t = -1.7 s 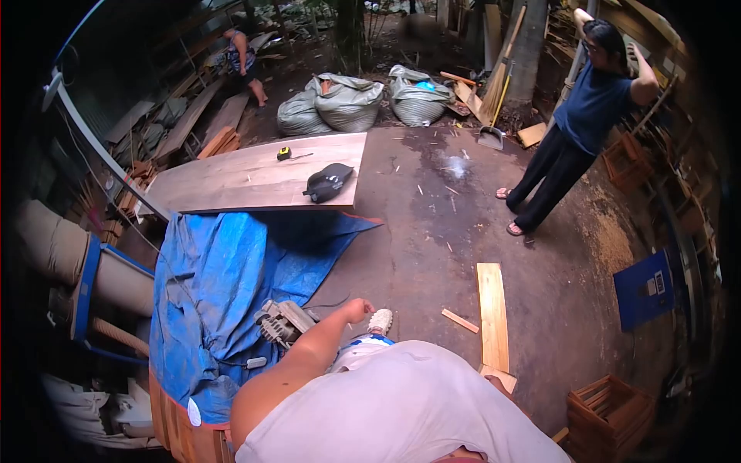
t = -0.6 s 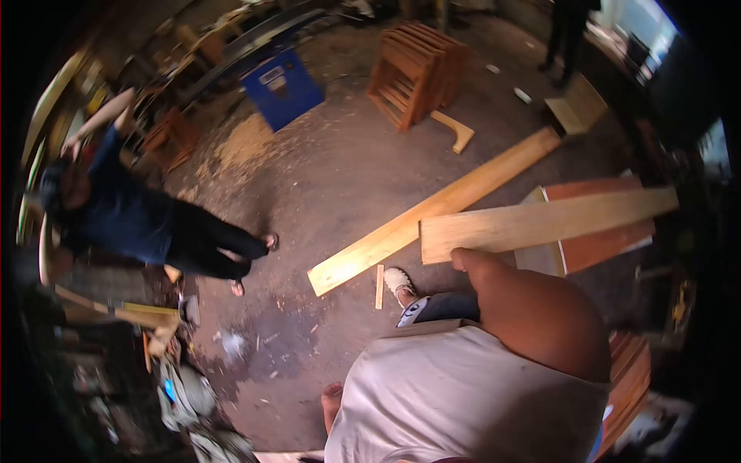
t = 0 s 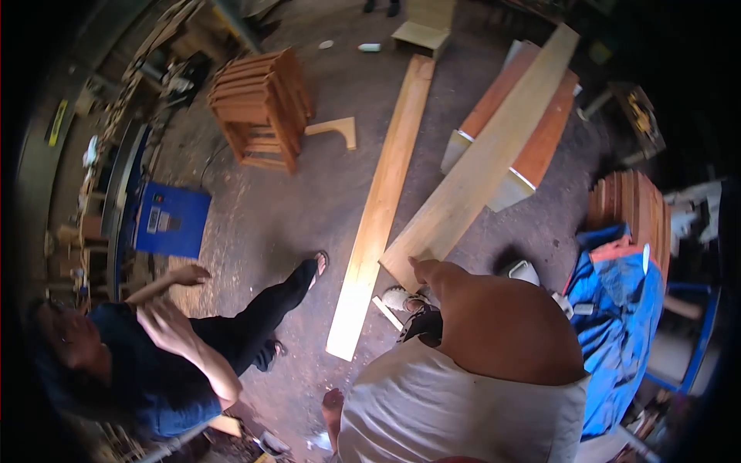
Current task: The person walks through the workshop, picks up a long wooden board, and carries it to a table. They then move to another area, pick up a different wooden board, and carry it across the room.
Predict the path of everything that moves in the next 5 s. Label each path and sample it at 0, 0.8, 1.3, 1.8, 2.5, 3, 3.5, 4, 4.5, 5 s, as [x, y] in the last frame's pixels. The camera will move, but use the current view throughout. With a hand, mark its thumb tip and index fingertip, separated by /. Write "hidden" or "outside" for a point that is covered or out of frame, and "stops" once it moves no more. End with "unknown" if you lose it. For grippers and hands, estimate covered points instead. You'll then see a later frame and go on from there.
long pale wooden board: [498, 148] [497, 126] stops
left hand: [341, 397]/[336, 391] [321, 435]/[316, 430] [319, 432]/[316, 428] [214, 378]/[213, 375] [172, 317]/[175, 315] [157, 297]/[159, 295] [153, 289]/[155, 288] [154, 288]/[156, 286] [157, 268]/[159, 266] [155, 220]/[158, 215]
right hand: [422, 273]/[411, 254] [353, 344]/[351, 331] [294, 336]/[292, 326] [227, 282]/[228, 280] [201, 250]/[206, 242] [158, 251]/[160, 245] [166, 247]/[168, 236] [178, 253]/[181, 239] [200, 242]/[208, 231] [229, 217]/[244, 201]

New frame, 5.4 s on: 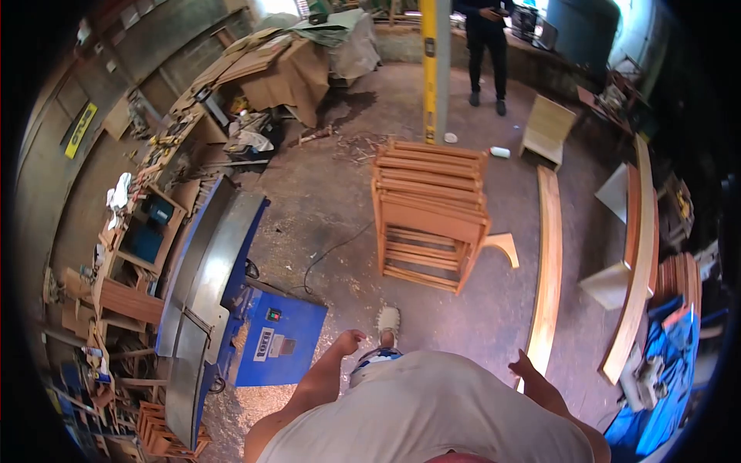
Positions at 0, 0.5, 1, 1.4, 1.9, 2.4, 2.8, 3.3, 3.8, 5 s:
long pale wooden board: [644, 257] [644, 257] [644, 257] [644, 257] [644, 257] [644, 257] [644, 257] [644, 257] [644, 257] [646, 216]
left hand: [353, 344]/[365, 338] [338, 274]/[345, 272] [333, 274]/[342, 272] [340, 265]/[348, 262] [382, 248]/[373, 254] [482, 267]/[469, 268] [536, 288]/[529, 287] [574, 277]/[569, 278] [613, 252]/[611, 252] [643, 198]/[648, 197]
right hand: [508, 367]/[520, 349] [474, 297]/[484, 277] [466, 292]/[476, 274] [475, 300]/[486, 282] [496, 342]/[508, 338] [527, 391]/[534, 389] [531, 413]/[537, 413] [558, 402]/[559, 407] [627, 337]/[629, 342] [646, 229]/[647, 239]

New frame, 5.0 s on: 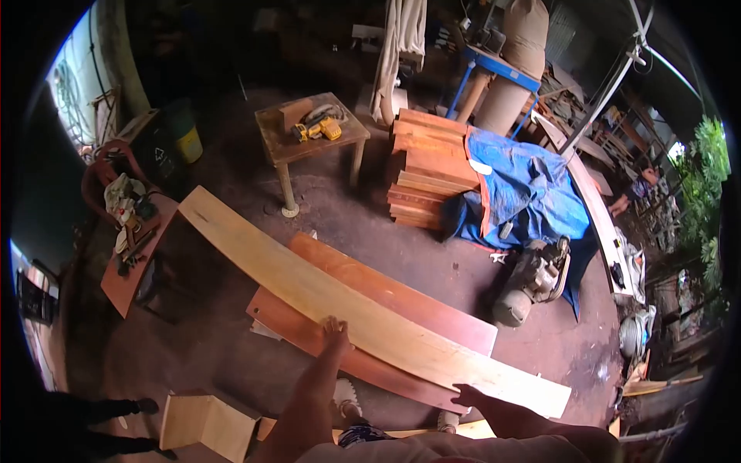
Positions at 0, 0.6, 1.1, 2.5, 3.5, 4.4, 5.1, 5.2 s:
long pale wooden board: [376, 328] [366, 328] [367, 329] [293, 279] [376, 326] [415, 337] stops
left hand: [351, 346]/[344, 320] [338, 337]/[343, 303] [334, 335]/[336, 309] [192, 208]/[185, 197] [250, 287]/[238, 257] [346, 334]/[351, 319] [318, 323]/[334, 302] [309, 322]/[328, 298]
right hand: [451, 402]/[453, 385] [404, 369]/[429, 348] [406, 369]/[427, 350] unknown

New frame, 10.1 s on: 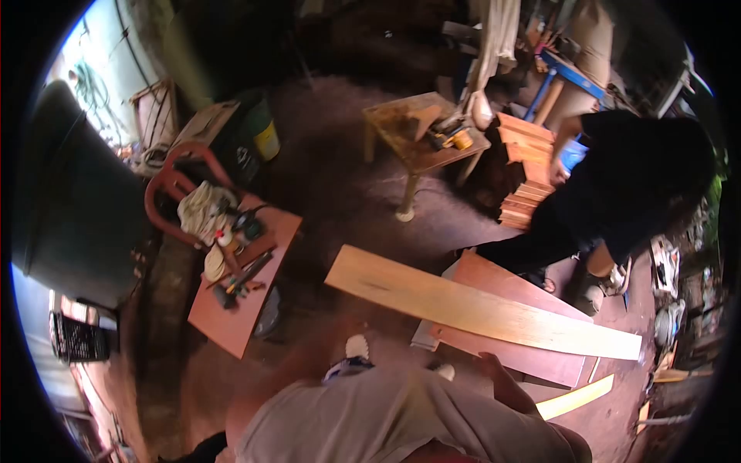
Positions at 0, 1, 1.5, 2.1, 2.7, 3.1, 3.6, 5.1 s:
left hand: [359, 329]/[359, 327] [313, 211]/[315, 211] [340, 176]/[344, 177] [309, 125]/[309, 126] [292, 87]/[289, 91] [323, 59]/[322, 63] [352, 32]/[352, 33] [355, 8]/[355, 9]
right hand: [475, 358]/[476, 357] [398, 289]/[396, 285] [376, 244]/[387, 241] [363, 145]/[364, 145] [376, 79]/[377, 80] [383, 37]/[384, 37] [408, 39]/[412, 39] [401, 15]/[399, 16]

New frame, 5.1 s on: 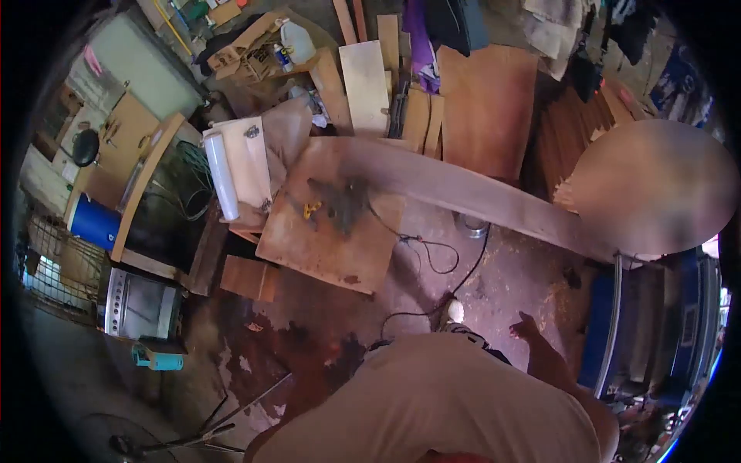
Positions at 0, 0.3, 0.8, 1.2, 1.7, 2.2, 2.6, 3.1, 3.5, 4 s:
left hand: [335, 341]/[335, 337] [348, 309]/[348, 306] [354, 173]/[353, 168] [368, 177]/[368, 171] [422, 224]/[427, 224] [544, 329]/[550, 327] [566, 411]/[563, 402] outside outside outside
right hand: [520, 311]/[509, 327] [515, 233]/[505, 252] [511, 231]/[502, 249] [486, 222]/[495, 212] [526, 308]/[542, 302] outside outside outside outside outside

